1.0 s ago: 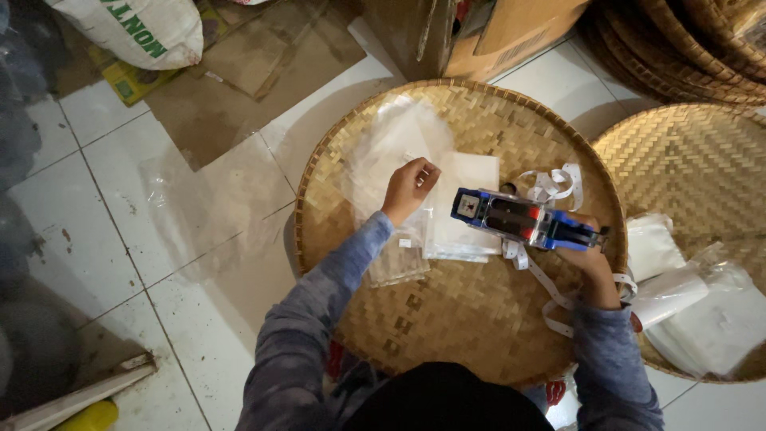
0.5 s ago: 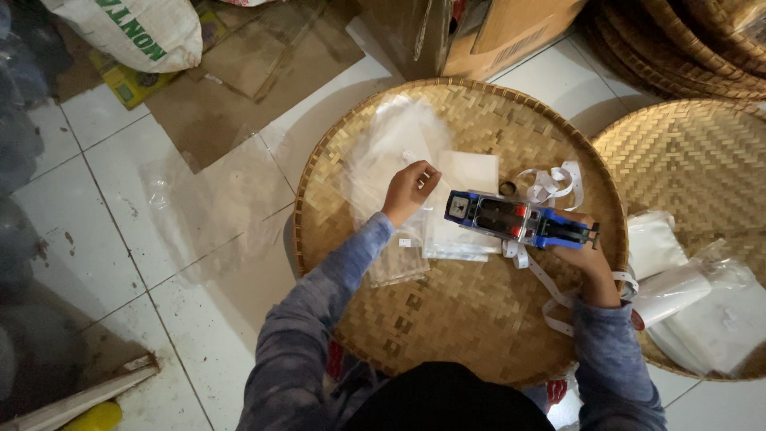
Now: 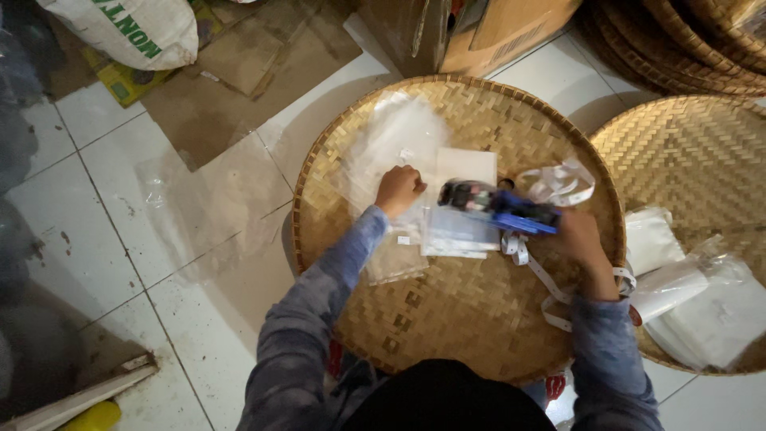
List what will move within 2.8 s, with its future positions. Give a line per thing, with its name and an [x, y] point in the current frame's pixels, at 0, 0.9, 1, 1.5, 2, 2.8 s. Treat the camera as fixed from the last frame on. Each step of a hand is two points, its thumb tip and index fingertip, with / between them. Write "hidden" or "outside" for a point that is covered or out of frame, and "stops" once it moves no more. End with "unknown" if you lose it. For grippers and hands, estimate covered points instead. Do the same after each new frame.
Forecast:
blue price label gun: [499, 207] [489, 207] [489, 207] [488, 208] [533, 172] [583, 166]
clear plastic bag: [461, 200] [461, 200] [461, 200] [459, 194] [436, 190] [427, 193]
left hand: [427, 183]/[418, 184] [429, 188]/[422, 185] [429, 188]/[422, 185] [421, 176]/[417, 175] [413, 169]/[410, 151] [411, 176]/[411, 160]
right hand: [530, 234]/[536, 215] [522, 232]/[533, 215] [522, 232]/[533, 215] [525, 226]/[530, 209] [547, 208]/[570, 192] [547, 213]/[552, 204]

